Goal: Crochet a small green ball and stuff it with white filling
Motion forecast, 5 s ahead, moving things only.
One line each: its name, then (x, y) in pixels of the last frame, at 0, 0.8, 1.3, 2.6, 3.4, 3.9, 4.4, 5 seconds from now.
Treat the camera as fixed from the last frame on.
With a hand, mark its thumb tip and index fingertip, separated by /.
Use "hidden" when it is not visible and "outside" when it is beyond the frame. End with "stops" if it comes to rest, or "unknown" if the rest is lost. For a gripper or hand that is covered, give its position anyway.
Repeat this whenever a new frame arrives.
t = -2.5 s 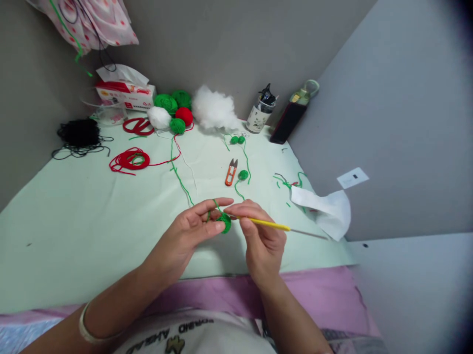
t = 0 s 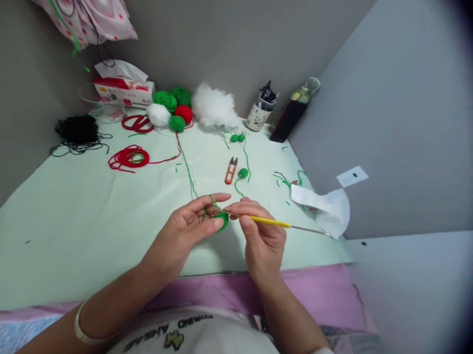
yellow-handled crochet hook: (272, 222) (270, 208) (280, 220) (264, 200) (274, 210) (270, 212) (272, 217) (273, 216)
small green crochet piece with trailing yarn: (222, 220) (224, 218) (217, 220) (223, 230) (218, 212) (224, 219) (223, 221) (224, 226)
left hand: (228, 217)/(229, 197) (224, 213)/(230, 202) (222, 215)/(225, 200) (231, 225)/(235, 199) (225, 206)/(221, 185) (229, 210)/(227, 192) (229, 212)/(229, 198) (231, 219)/(228, 196)
right hand: (243, 213)/(231, 214) (250, 205)/(238, 207) (250, 214)/(236, 215) (258, 198)/(247, 208) (245, 210)/(234, 206) (245, 206)/(235, 206) (245, 207)/(236, 207) (243, 213)/(234, 214)

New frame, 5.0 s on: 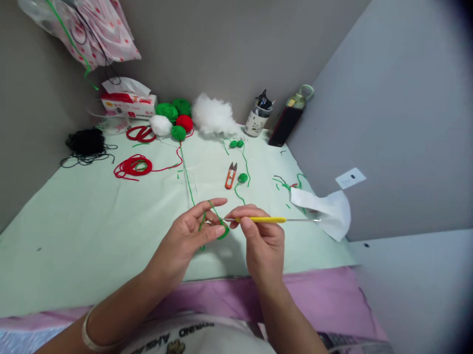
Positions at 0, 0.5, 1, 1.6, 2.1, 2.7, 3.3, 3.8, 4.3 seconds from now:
yellow-handled crochet hook: (268, 219) (277, 211) (286, 203) (293, 219) (266, 219) (271, 215) (274, 213) (282, 228) (269, 257)
small green crochet piece with trailing yarn: (222, 230) (285, 240) (268, 223) (252, 231) (233, 228) (223, 224) (219, 224) (216, 224) (222, 228)
left hand: (229, 223)/(226, 201) (200, 204)/(202, 197) (124, 184)/(125, 158) (220, 208)/(239, 225) (234, 228)/(233, 197) (228, 221)/(229, 195) (225, 221)/(226, 198) (222, 223)/(222, 199) (227, 220)/(227, 199)
right hand: (240, 217)/(231, 218) (289, 210)/(281, 215) (273, 202)/(269, 205) (267, 215)/(265, 216) (242, 219)/(237, 215) (250, 213)/(243, 215) (256, 210)/(248, 217) (252, 222)/(242, 222) (236, 235)/(229, 229)

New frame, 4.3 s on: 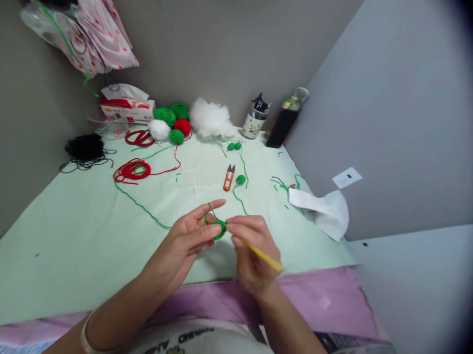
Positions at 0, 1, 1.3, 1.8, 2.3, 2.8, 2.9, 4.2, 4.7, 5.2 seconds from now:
yellow-handled crochet hook: (265, 257) (263, 214) (255, 209) (270, 211) (278, 227) (282, 230) (281, 238) (266, 208) (268, 229) (267, 215)
left hand: (224, 221)/(224, 201) (226, 231)/(228, 206) (223, 232)/(224, 207) (221, 226)/(224, 205) (219, 226)/(223, 206) (220, 224)/(222, 203) (219, 225)/(221, 204) (223, 236)/(233, 214) (219, 223)/(230, 207) (225, 224)/(224, 197)
right hand: (233, 236)/(225, 230) (246, 212)/(238, 213) (247, 207)/(240, 212) (254, 210)/(242, 216) (248, 223)/(236, 223) (250, 226)/(239, 225) (243, 231)/(233, 227) (256, 207)/(248, 215) (239, 224)/(230, 219) (249, 213)/(239, 217)

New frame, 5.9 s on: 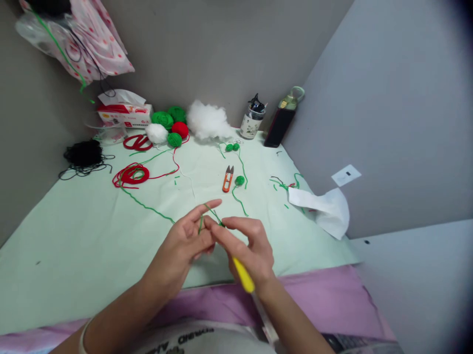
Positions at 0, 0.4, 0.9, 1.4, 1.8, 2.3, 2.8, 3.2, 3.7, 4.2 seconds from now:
yellow-handled crochet hook: (244, 275) (268, 238) (263, 222) (266, 211) (275, 228) (288, 235) (269, 223) (267, 228) (273, 217) (236, 282)
small green crochet piece with trailing yarn: (220, 226) (219, 229) (222, 233) (216, 232) (213, 231) (216, 233) (218, 238) (220, 233) stops
left hand: (224, 225)/(220, 200) (226, 225)/(225, 203) (222, 227)/(225, 209) (222, 231)/(223, 208) (218, 231)/(221, 210) (221, 229)/(225, 211) (224, 231)/(228, 205) (226, 231)/(227, 210) (222, 231)/(223, 211) (224, 230)/(221, 203)
right hand: (225, 239)/(210, 233) (232, 227)/(220, 220) (239, 219)/(229, 222) (249, 213)/(237, 222) (245, 225)/(231, 231) (257, 229)/(244, 229) (248, 224)/(237, 227) (242, 224)/(232, 225) (253, 217)/(240, 223) (221, 240)/(205, 241)

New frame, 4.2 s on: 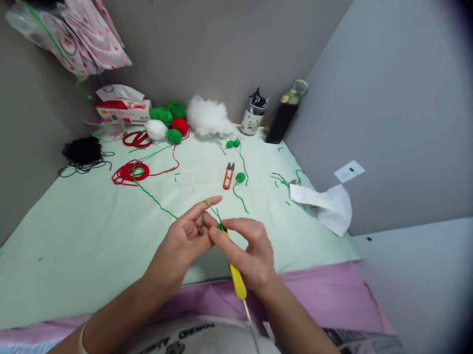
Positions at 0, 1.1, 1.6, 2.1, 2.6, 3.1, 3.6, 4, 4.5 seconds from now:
yellow-handled crochet hook: (238, 279) (266, 221) (271, 212) (283, 227) (259, 251) (263, 213) (270, 215) (277, 223) (255, 279)
left hand: (225, 226)/(222, 199) (228, 229)/(228, 208) (221, 226)/(223, 208) (220, 219)/(223, 201) (221, 221)/(228, 208) (224, 232)/(226, 210) (226, 233)/(225, 207) (224, 231)/(224, 207) (227, 229)/(227, 201)
right hand: (222, 237)/(206, 238) (239, 217)/(229, 219) (251, 213)/(237, 220) (251, 220)/(240, 221) (235, 228)/(222, 223) (244, 213)/(233, 216) (252, 214)/(240, 219) (247, 223)/(234, 227) (225, 240)/(214, 235)

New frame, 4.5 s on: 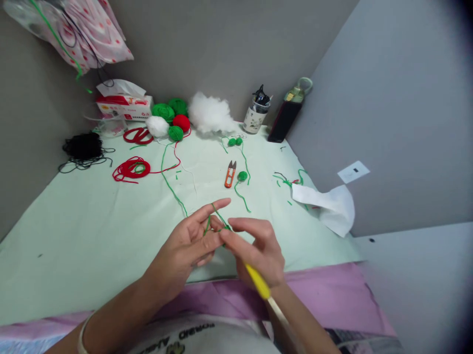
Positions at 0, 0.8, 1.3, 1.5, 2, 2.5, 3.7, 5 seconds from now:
yellow-handled crochet hook: (257, 280) (274, 212) (273, 211) (273, 209) (240, 287) (275, 223) (279, 217) (283, 242)
small green crochet piece with trailing yarn: (225, 231) (221, 231) (220, 233) (220, 233) (221, 230) (219, 227) (221, 232) (216, 227)
left hand: (229, 228)/(228, 200) (224, 226)/(225, 203) (223, 228)/(224, 199) (223, 229)/(225, 203) (229, 232)/(221, 198) (228, 227)/(229, 204) (226, 229)/(227, 209) (224, 217)/(231, 210)
right hand: (226, 240)/(215, 235) (254, 212)/(239, 217) (257, 210)/(245, 218) (258, 210)/(246, 220) (226, 240)/(215, 239) (244, 220)/(233, 220) (255, 218)/(241, 224) (246, 228)/(236, 221)

